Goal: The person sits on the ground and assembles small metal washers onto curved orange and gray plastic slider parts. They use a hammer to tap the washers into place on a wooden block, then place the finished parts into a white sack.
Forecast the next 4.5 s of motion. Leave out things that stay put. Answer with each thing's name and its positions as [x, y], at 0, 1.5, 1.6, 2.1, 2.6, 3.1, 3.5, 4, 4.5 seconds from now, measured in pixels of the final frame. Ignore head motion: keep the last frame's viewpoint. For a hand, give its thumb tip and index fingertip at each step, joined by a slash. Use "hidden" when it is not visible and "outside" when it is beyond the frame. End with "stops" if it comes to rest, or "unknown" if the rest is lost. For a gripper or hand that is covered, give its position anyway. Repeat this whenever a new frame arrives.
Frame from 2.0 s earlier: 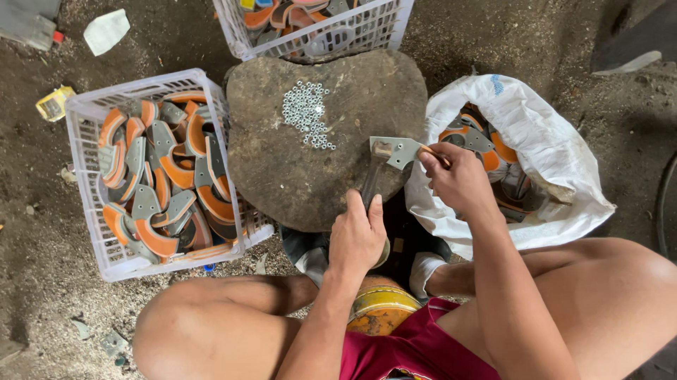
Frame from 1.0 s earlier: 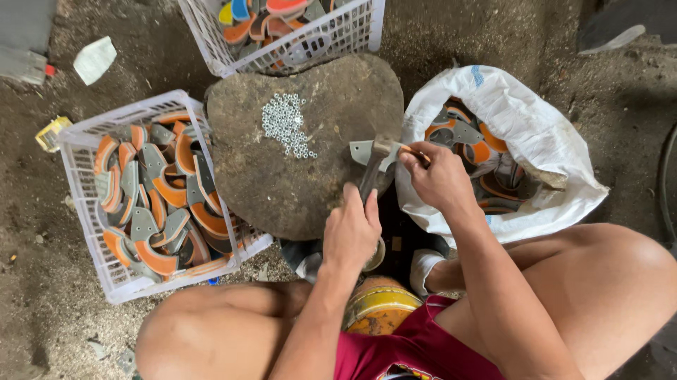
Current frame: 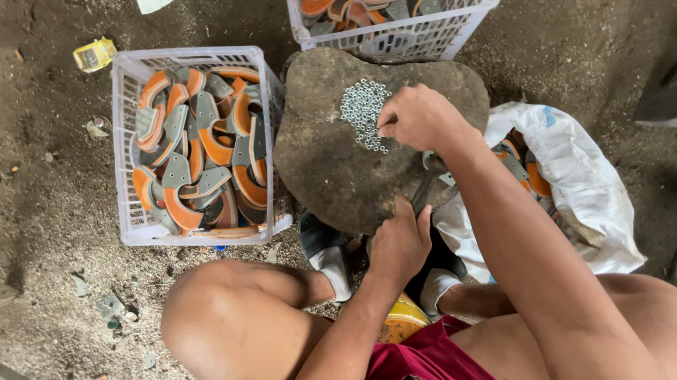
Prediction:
hammer: [425, 186] [426, 184] [426, 184] [426, 184] [426, 184] [425, 184] [432, 187] [451, 192] [447, 204]
curved orange and gray slider part: [446, 175] [461, 167] [460, 166] [460, 166] [460, 166] [462, 167] [465, 169] [470, 164] [470, 167]
left hand: [427, 208]/[405, 211] [428, 208]/[406, 210] [428, 208]/[406, 209] [427, 208]/[405, 210] [428, 209]/[405, 211] [427, 209]/[405, 211] [434, 214]/[413, 208] [445, 220]/[425, 215] [444, 229]/[429, 220]
right hand: [384, 131]/[383, 125] [459, 183]/[454, 176] [458, 183]/[454, 176] [456, 185]/[454, 176] [455, 185]/[454, 176] [469, 179]/[470, 161] [473, 177]/[471, 176] [476, 176]/[478, 169] [479, 177]/[481, 171]

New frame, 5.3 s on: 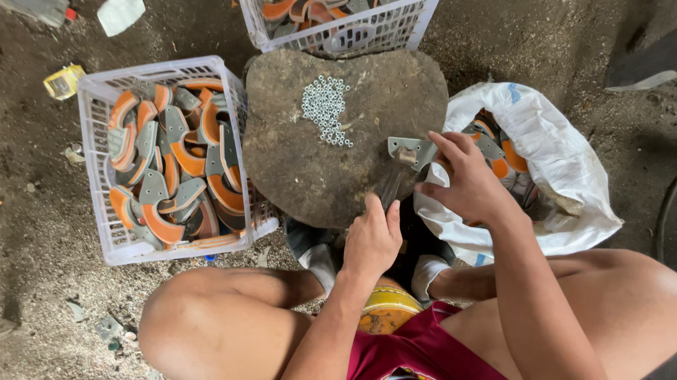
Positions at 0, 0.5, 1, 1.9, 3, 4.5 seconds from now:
right hand: [421, 184]/[431, 133] [417, 175]/[427, 136] [360, 110]/[352, 103] [397, 126]/[394, 120] [401, 141]/[395, 136] [423, 133]/[421, 114]

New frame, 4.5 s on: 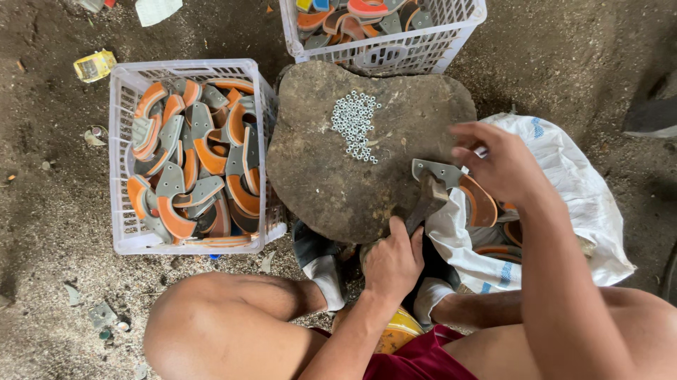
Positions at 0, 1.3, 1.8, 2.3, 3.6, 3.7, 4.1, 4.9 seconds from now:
hammer: [425, 203] [431, 190] [406, 220] [407, 210] [373, 183] stops
curved orange and gray slider part: hidden hidden hidden hidden hidden hidden [485, 170] [527, 180]
left hand: [421, 230]/[399, 230] [429, 232]/[414, 220] [430, 237]/[420, 221] [425, 233]/[416, 225] [382, 208]/[378, 221] stops
right hand: [453, 159]/[452, 139] [459, 178]/[463, 186] [459, 176]/[463, 186] [459, 178]/[462, 186] [537, 134]/[528, 140] [525, 166]/[519, 173] [472, 171]/[498, 155] [523, 197]/[533, 186]

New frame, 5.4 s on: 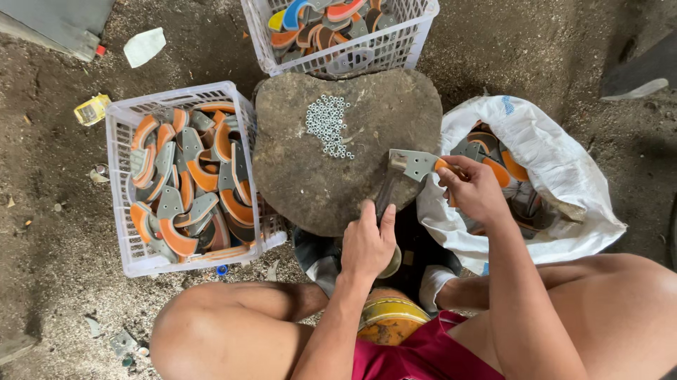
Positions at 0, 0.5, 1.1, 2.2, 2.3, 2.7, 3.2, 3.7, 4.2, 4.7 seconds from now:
hammer: [388, 185] [392, 183] [390, 182] [391, 181] [390, 182] [396, 183] [404, 171] [397, 175] [391, 183] [391, 185]
curved orange and gray slider part: [434, 164] [423, 163] [423, 163] [422, 162] [429, 161] [431, 164] [434, 162] [433, 163] [417, 164] [417, 164]
left hand: [392, 207]/[377, 211] [394, 207]/[378, 214] [391, 205]/[374, 212] [394, 204]/[378, 211] [394, 204]/[377, 210] [401, 205]/[384, 208] [407, 193]/[391, 200] [398, 197]/[382, 204] [392, 208]/[377, 214] [391, 208]/[377, 216]
right hand: [441, 171]/[440, 163] [370, 127]/[367, 118] [393, 121]/[393, 114] [424, 167]/[424, 152] [433, 167]/[439, 146] [439, 169]/[433, 174] [440, 165]/[436, 169] [440, 165]/[436, 171] [383, 124]/[382, 116] [358, 102]/[359, 96]

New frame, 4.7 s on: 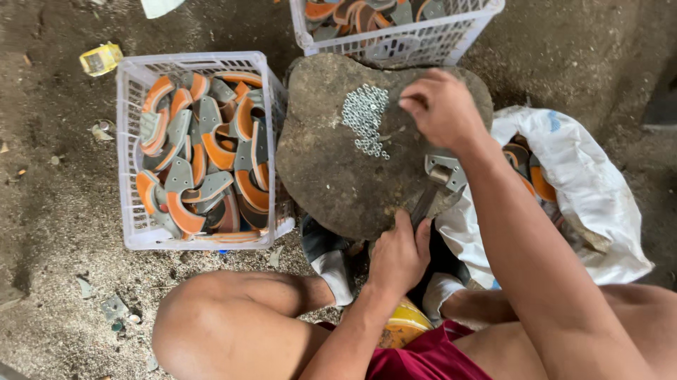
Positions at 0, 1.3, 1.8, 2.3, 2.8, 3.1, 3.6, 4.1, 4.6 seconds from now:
hammer: [428, 195] [423, 194] [424, 194] [465, 227] [457, 227] [453, 200] [461, 205] [431, 202] [432, 205]
curved orange and gray slider part: [460, 173] [465, 172] [471, 174] [475, 175] [468, 170] [472, 172] [475, 168] [469, 170] [442, 167]
left hand: [427, 220]/[408, 225] [426, 219]/[408, 219] [426, 221]/[407, 221] [458, 260]/[441, 243] [451, 248]/[433, 230] [447, 241]/[427, 228] [450, 250]/[433, 238] [427, 232]/[407, 230] [428, 230]/[406, 236]
right hand: [407, 100]/[409, 94] [454, 191]/[454, 179] [473, 183]/[486, 162] [476, 179]/[475, 171] [475, 180]/[476, 170] [476, 177]/[476, 169] [476, 179]/[474, 171] [475, 181]/[475, 177] [388, 91]/[378, 82]

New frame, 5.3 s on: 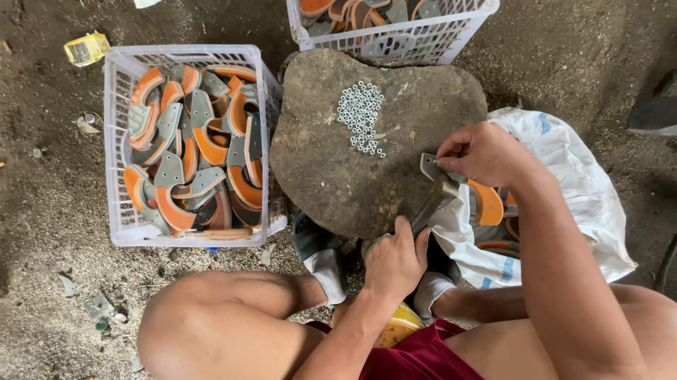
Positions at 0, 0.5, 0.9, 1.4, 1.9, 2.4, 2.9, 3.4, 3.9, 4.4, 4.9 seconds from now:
hammer: [433, 203] [432, 203] [431, 204] [426, 204] [435, 201] [427, 191] [416, 177] [399, 196] stops
curved orange and gray slider part: [465, 183] [470, 186] [470, 189] [465, 173] [472, 175] [472, 176] [468, 174] [490, 94] hidden hidden hidden
left hand: [427, 230]/[405, 232] [427, 231]/[404, 232] [426, 231]/[403, 233] [426, 230]/[404, 228] [444, 227]/[431, 217] [430, 215]/[412, 211] [419, 204]/[402, 205] [399, 221]/[384, 220] [400, 216]/[391, 221] [400, 216]/[391, 223] [400, 220]/[390, 227]
right hand: [443, 165]/[444, 159] [437, 166]/[433, 158] [435, 165]/[430, 156] [464, 178]/[469, 180] [466, 176]/[469, 183] [467, 178]/[469, 185] [463, 176]/[465, 182] [511, 95]/[499, 89] [516, 180]/[510, 184] [491, 225]/[504, 221] [557, 190]/[554, 179]

